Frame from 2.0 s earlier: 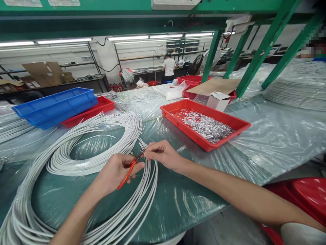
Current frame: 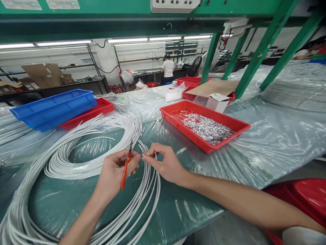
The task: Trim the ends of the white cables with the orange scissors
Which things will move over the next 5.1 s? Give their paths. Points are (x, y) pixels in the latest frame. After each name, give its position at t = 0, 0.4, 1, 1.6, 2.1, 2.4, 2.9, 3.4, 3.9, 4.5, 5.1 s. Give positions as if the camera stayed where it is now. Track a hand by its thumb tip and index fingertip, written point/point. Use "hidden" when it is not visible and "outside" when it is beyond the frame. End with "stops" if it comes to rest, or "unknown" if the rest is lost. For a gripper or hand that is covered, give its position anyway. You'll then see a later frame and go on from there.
orange-handled scissors: (127, 162) (130, 162) (128, 161) (124, 158) (122, 153) (126, 159) (130, 162) (130, 164) (129, 165) (131, 170) (133, 170)
long white cable: (157, 193) (157, 194) (158, 197) (158, 197) (158, 199) (159, 199) (162, 199) (163, 198) (163, 199) (163, 203) (164, 204)
left hand: (142, 158)/(138, 161) (147, 159)/(140, 162) (143, 159)/(136, 164) (137, 155)/(131, 162) (132, 151)/(126, 159) (140, 157)/(136, 160) (142, 161)/(139, 163) (140, 163)/(138, 166) (141, 164)/(136, 170) (138, 170)/(131, 176) (137, 175)/(130, 179)
right hand: (143, 156)/(150, 162) (144, 157)/(148, 162) (142, 158)/(141, 163) (143, 153)/(141, 162) (141, 154)/(141, 161) (141, 159)/(141, 164) (141, 161)/(145, 166) (141, 162)/(144, 168) (142, 165)/(145, 170) (142, 168)/(146, 175) (143, 170)/(145, 178)

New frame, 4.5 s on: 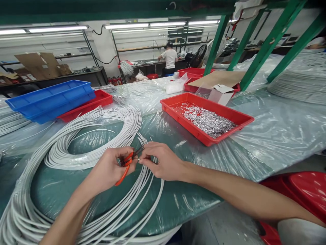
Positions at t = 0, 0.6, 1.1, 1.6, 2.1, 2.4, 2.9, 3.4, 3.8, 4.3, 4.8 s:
orange-handled scissors: (129, 161) (131, 161) (129, 161) (128, 160) (128, 161) (128, 159) (130, 162) (129, 161) (129, 162) (126, 158) (116, 149)
left hand: (137, 162)/(130, 168) (135, 166)/(128, 170) (137, 163)/(131, 168) (136, 160)/(128, 167) (139, 161)/(127, 166) (135, 161)/(133, 166) (133, 166)/(126, 170) (135, 164)/(132, 168) (139, 164)/(129, 169) (137, 156)/(133, 163) (130, 145)/(125, 150)
right hand: (141, 159)/(144, 166) (142, 162)/(144, 169) (140, 161)/(144, 167) (140, 156)/(140, 165) (140, 158)/(143, 165) (139, 156)/(140, 165) (140, 160)/(140, 165) (139, 158)/(141, 165) (141, 160)/(142, 166) (137, 153)/(142, 164) (138, 152)/(136, 158)

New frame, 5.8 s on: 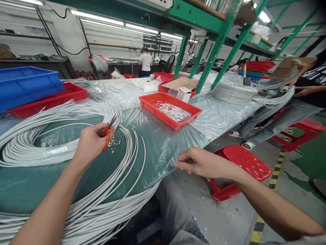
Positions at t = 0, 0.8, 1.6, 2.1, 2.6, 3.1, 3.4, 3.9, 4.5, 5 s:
orange-handled scissors: (108, 131) (110, 135) (111, 135) (117, 140) (118, 141) (118, 141) (119, 141) stops
long white cable: hidden (134, 161) (137, 153) stops
left hand: (113, 132)/(109, 137) (118, 133)/(112, 139) (123, 133)/(119, 141) (127, 137)/(112, 146) (127, 140)/(119, 149) (130, 139)/(119, 150) (129, 141)/(120, 151) (130, 140)/(119, 150) (130, 141)/(120, 151) (130, 144)/(119, 152)
right hand: (174, 164)/(187, 172) (127, 134)/(126, 134) (126, 133)/(126, 140) (129, 127)/(127, 133) (129, 126)/(127, 133) (129, 128)/(128, 134) (129, 130)/(134, 133) (129, 129)/(129, 135) (129, 131)/(133, 135) (130, 132)/(136, 136)

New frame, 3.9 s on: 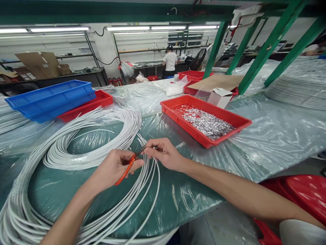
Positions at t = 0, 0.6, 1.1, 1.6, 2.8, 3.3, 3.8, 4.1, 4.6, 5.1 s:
orange-handled scissors: (132, 161) (133, 161) (134, 162) (131, 160) (133, 160) (130, 157) (127, 155) (127, 153) (130, 158) (128, 155)
left hand: (144, 161)/(132, 171) (145, 162)/(132, 172) (145, 165)/(132, 174) (143, 161)/(129, 171) (145, 160)/(132, 170) (144, 158)/(140, 160) (142, 159)/(133, 168) (141, 154)/(131, 170) (144, 161)/(136, 166) (143, 158)/(134, 168)
right hand: (143, 150)/(144, 155) (142, 153)/(148, 155) (145, 151)/(152, 157) (144, 147)/(142, 154) (145, 148)/(152, 152) (142, 157)/(149, 162) (139, 161)/(146, 165) (140, 160)/(146, 164) (142, 159)/(148, 164) (141, 157)/(147, 161)

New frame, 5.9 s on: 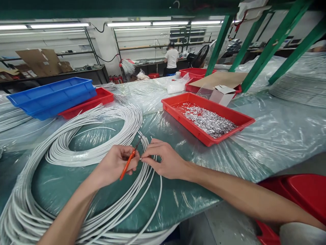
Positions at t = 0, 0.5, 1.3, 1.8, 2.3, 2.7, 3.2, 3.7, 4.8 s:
long white cable: (151, 182) (151, 180) (151, 180) (151, 180) (152, 174) (153, 173) (153, 173) (153, 173) (152, 177)
left hand: (137, 167)/(137, 166) (142, 157)/(135, 164) (140, 162)/(139, 160) (141, 161)/(138, 159) (143, 149)/(131, 162) (145, 155)/(134, 166) (144, 160)/(133, 169) (144, 161)/(134, 170) (144, 153)/(141, 152)
right hand: (142, 158)/(144, 164) (142, 155)/(142, 160) (144, 152)/(143, 159) (144, 150)/(142, 155) (147, 143)/(145, 146) (149, 141)/(147, 145) (148, 143)/(146, 146) (146, 144)/(147, 151) (144, 151)/(145, 157)

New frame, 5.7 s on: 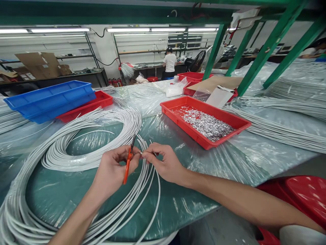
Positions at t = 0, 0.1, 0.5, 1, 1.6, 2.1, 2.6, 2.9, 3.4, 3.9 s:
orange-handled scissors: (129, 158) (129, 158) (132, 157) (128, 164) (126, 160) (129, 165) (127, 158) (133, 160) stops
left hand: (141, 156)/(139, 159) (141, 155)/(139, 159) (140, 156)/(138, 158) (142, 166)/(139, 170) (138, 160)/(135, 167) (143, 168)/(138, 176) (139, 156)/(132, 164) (142, 160)/(129, 167) (143, 159)/(127, 171) (142, 162)/(128, 172)
right hand: (143, 152)/(145, 162) (144, 153)/(145, 164) (143, 154)/(145, 163) (141, 159)/(146, 172) (141, 159)/(143, 165) (145, 169)/(149, 177) (145, 148)/(144, 159) (148, 145)/(144, 154) (147, 147)/(153, 160) (145, 148)/(149, 159)

